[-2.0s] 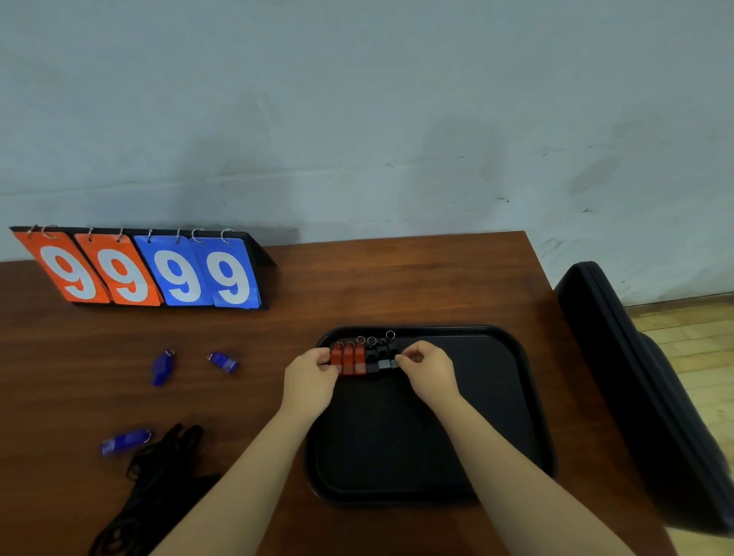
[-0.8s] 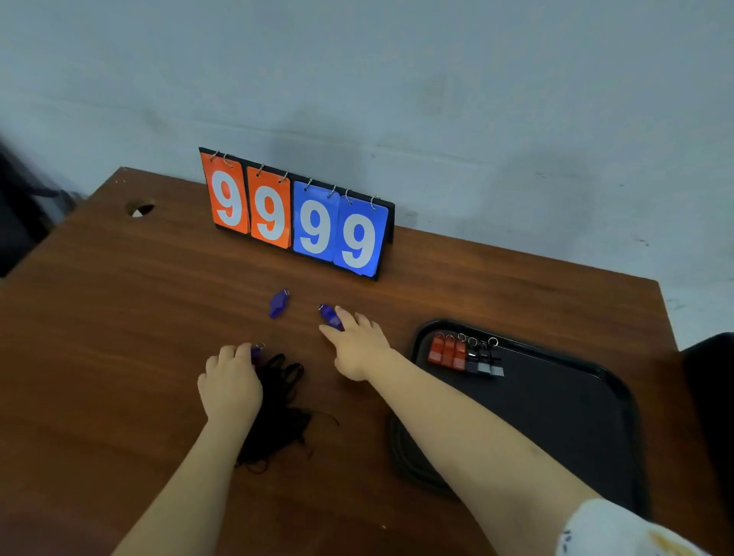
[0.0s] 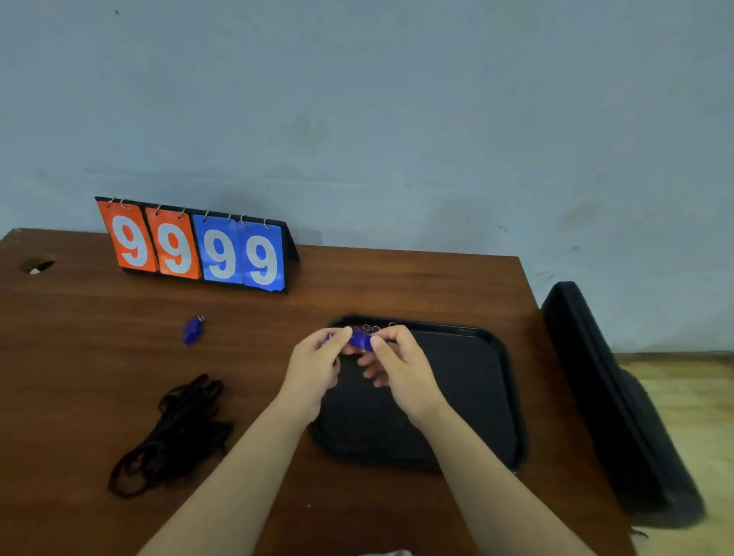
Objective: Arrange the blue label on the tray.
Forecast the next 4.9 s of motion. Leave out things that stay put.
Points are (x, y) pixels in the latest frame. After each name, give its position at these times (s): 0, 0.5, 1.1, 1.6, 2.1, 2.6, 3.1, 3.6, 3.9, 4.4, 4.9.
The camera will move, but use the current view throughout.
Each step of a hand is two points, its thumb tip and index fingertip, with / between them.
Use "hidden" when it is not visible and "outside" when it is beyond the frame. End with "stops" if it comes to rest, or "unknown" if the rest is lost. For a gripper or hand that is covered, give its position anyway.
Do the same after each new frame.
blue whistle: (360, 340) (443, 366) (448, 371) (410, 379) (427, 333) (403, 340) stops
blue whistle: (329, 338) (405, 346) (405, 352) (381, 344) (357, 347) (326, 333) (325, 336) (372, 321) (383, 333) (437, 339) (411, 343)
left hand: (347, 331)/(355, 345) (432, 336)/(434, 341) (430, 344)/(432, 349) (401, 346)/(404, 355) (363, 345)/(371, 345) (336, 334)/(332, 325) (334, 335)/(331, 331) (369, 324)/(369, 310) (364, 320)/(368, 315) (347, 324)/(353, 320) (333, 325)/(327, 322)
right hand: (373, 340)/(367, 341) (459, 380)/(457, 376) (467, 382)/(462, 379) (415, 391)/(411, 388) (427, 343)/(427, 343) (409, 340)/(410, 343) (405, 344)/(407, 340) (375, 331)/(375, 319) (386, 344)/(391, 331) (436, 339)/(438, 339) (417, 342)/(417, 342)

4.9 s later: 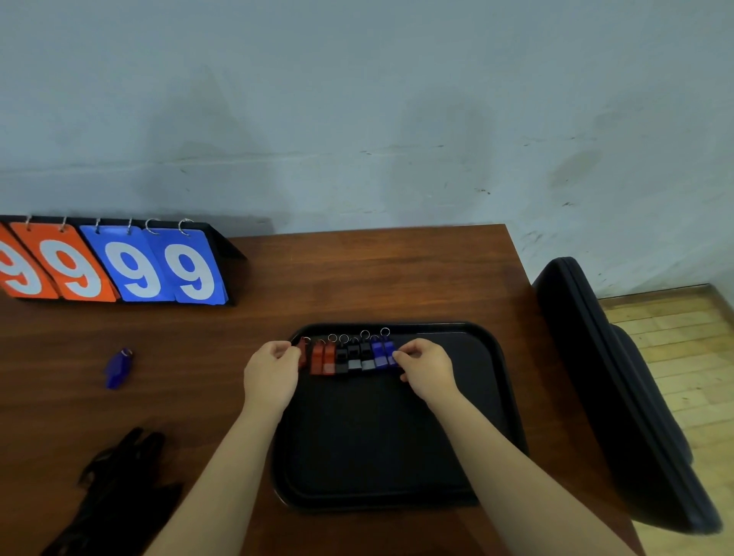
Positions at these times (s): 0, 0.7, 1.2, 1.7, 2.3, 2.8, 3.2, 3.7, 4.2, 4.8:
blue whistle: (119, 369) (119, 369) (119, 369) (119, 369) (119, 369) (111, 366) (164, 378) (292, 390) (373, 411) (429, 365)
left hand: (292, 345)/(287, 337) (304, 353)/(294, 341) (295, 342)/(292, 328) (303, 352)/(293, 338) (269, 358)/(259, 343) (154, 386)/(119, 355) (159, 375)/(150, 360) (273, 366)/(285, 374) (351, 391)/(358, 381) (303, 360)/(310, 356)
right hand: (396, 351)/(396, 349) (394, 349)/(396, 348) (396, 348)/(398, 346) (397, 350)/(396, 342) (375, 358)/(379, 345) (236, 393)/(237, 378) (200, 406)/(205, 390) (304, 401)/(300, 385) (387, 420)/(388, 414) (433, 370)/(436, 366)

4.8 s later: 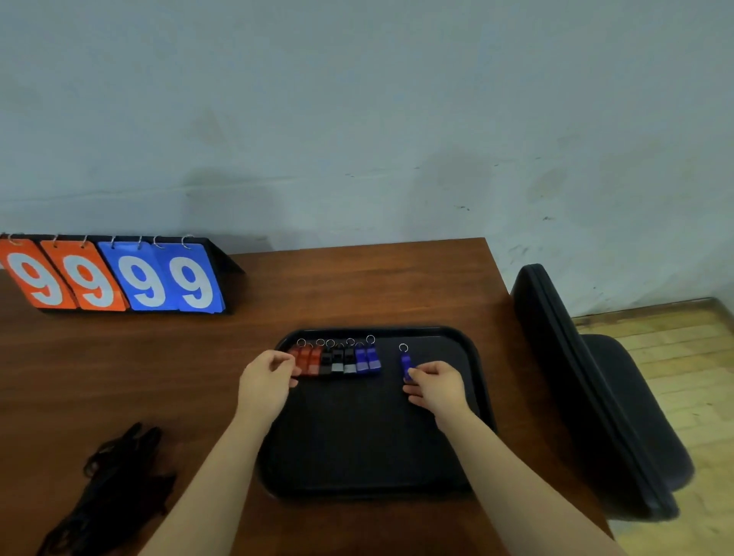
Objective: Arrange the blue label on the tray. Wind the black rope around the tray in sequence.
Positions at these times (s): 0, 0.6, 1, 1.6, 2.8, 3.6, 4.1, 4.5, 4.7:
blue whistle: (407, 366) (386, 355) stops
tangled bundle of black cords: (112, 491) (112, 491) (112, 491) (112, 491) (112, 491) (112, 491) (114, 498) (124, 476) (88, 464)
left hand: (288, 359)/(294, 356) (297, 363)/(281, 342) (316, 377)/(287, 340) (334, 375)/(289, 346) (307, 371)/(287, 348) (259, 423)/(244, 398) (105, 521)/(89, 496) (73, 490)/(96, 477) (28, 464)/(44, 453)
right hand: (411, 370)/(415, 367) (388, 352)/(395, 342) (380, 361)/(389, 346) (363, 370)/(386, 343) (380, 370)/(386, 354) (331, 421)/(336, 391) (205, 498)/(205, 475) (141, 478)/(144, 473) (142, 438)/(133, 451)

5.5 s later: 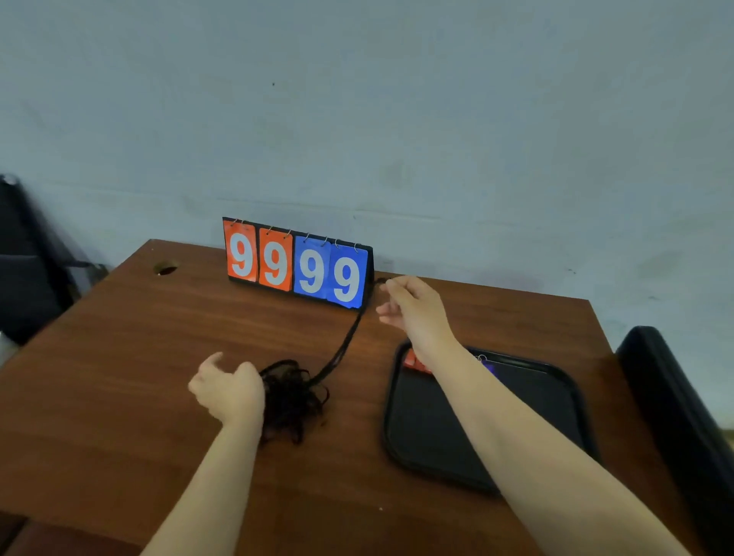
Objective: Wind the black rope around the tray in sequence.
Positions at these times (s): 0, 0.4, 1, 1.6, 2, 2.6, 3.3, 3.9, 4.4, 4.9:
single black cord: (350, 335) (385, 310) (454, 306) (466, 362) (512, 414) (514, 393) (505, 386) (514, 391) (483, 399) (483, 399)
tangled bundle of black cords: (287, 399) (314, 408) (255, 402) (262, 408) stops
left hand: (237, 370)/(215, 356) (328, 380)/(330, 381) (312, 367)/(300, 359) (377, 333)/(383, 329) (380, 376)/(381, 374) (388, 377)/(385, 378) (391, 371)/(386, 373) (389, 376)/(383, 380) (350, 402)/(350, 404) (256, 416)/(250, 406)
right hand: (388, 281)/(379, 286) (439, 253)/(433, 259) (494, 261)/(488, 264) (527, 368)/(518, 376) (622, 432)/(608, 444) (609, 429)/(600, 423) (595, 423)/(594, 425) (622, 421)/(624, 426) (496, 393)/(497, 396) (326, 403)/(329, 404)

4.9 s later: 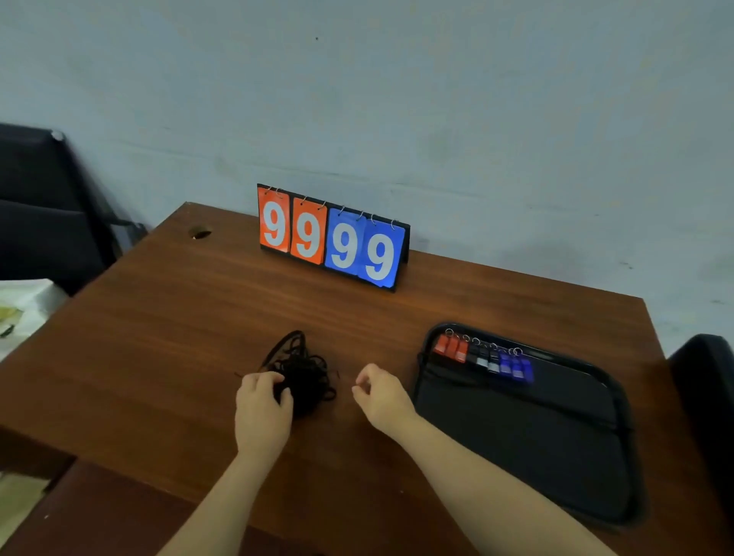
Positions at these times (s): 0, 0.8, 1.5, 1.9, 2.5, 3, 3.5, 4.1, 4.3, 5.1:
tangled bundle of black cords: (296, 378) (281, 378) (294, 361) (333, 353) (356, 359) (337, 345) (282, 368) (324, 381) (361, 397) (339, 375)
left hand: (285, 388)/(279, 378) (295, 382)/(290, 374) (309, 374)/(296, 357) (336, 345)/(329, 337) (372, 361)/(357, 343) (310, 317)/(323, 318) (256, 346)/(270, 339) (294, 356)/(297, 329) (377, 382)/(375, 354) (330, 360)/(310, 368)
right hand: (354, 384)/(357, 384) (383, 317)/(378, 323) (530, 274)/(523, 271) (381, 341)/(369, 340) (357, 367)/(364, 362) (444, 324)/(433, 346) (404, 376)/(420, 355) (413, 318)/(410, 340) (376, 325)/(364, 335) (511, 302)/(525, 326)

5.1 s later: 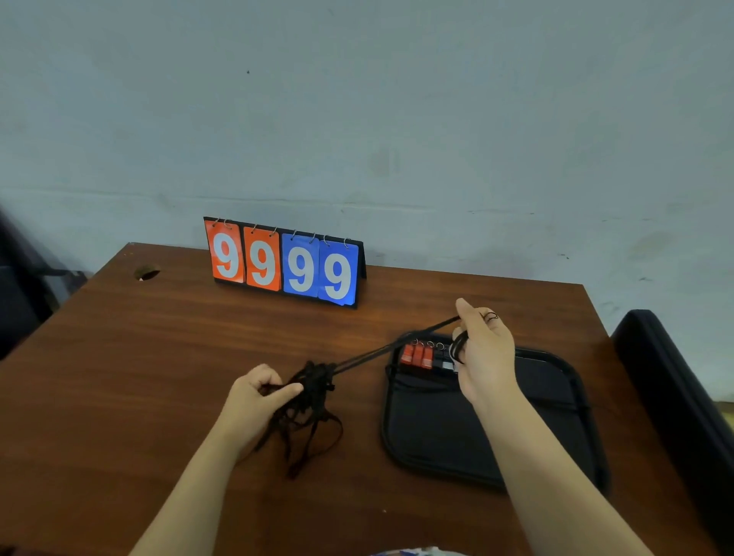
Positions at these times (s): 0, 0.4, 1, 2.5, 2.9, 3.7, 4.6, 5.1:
tangled bundle of black cords: (305, 401) (336, 410) (331, 399) (344, 372) (307, 376) (322, 364) (303, 366) (310, 385)
left hand: (294, 387)/(273, 399) (245, 388)/(236, 387) (330, 394)/(323, 383) (337, 351)/(346, 346) (301, 354)/(308, 338) (291, 361)/(315, 338) (260, 357)/(264, 369) (318, 384)/(316, 364)
right hand: (458, 304)/(473, 325) (425, 312)/(447, 329) (420, 312)/(446, 331) (357, 343)/(347, 338) (378, 336)/(381, 319) (412, 289)/(403, 304) (391, 302)/(394, 315) (384, 291)/(388, 304)

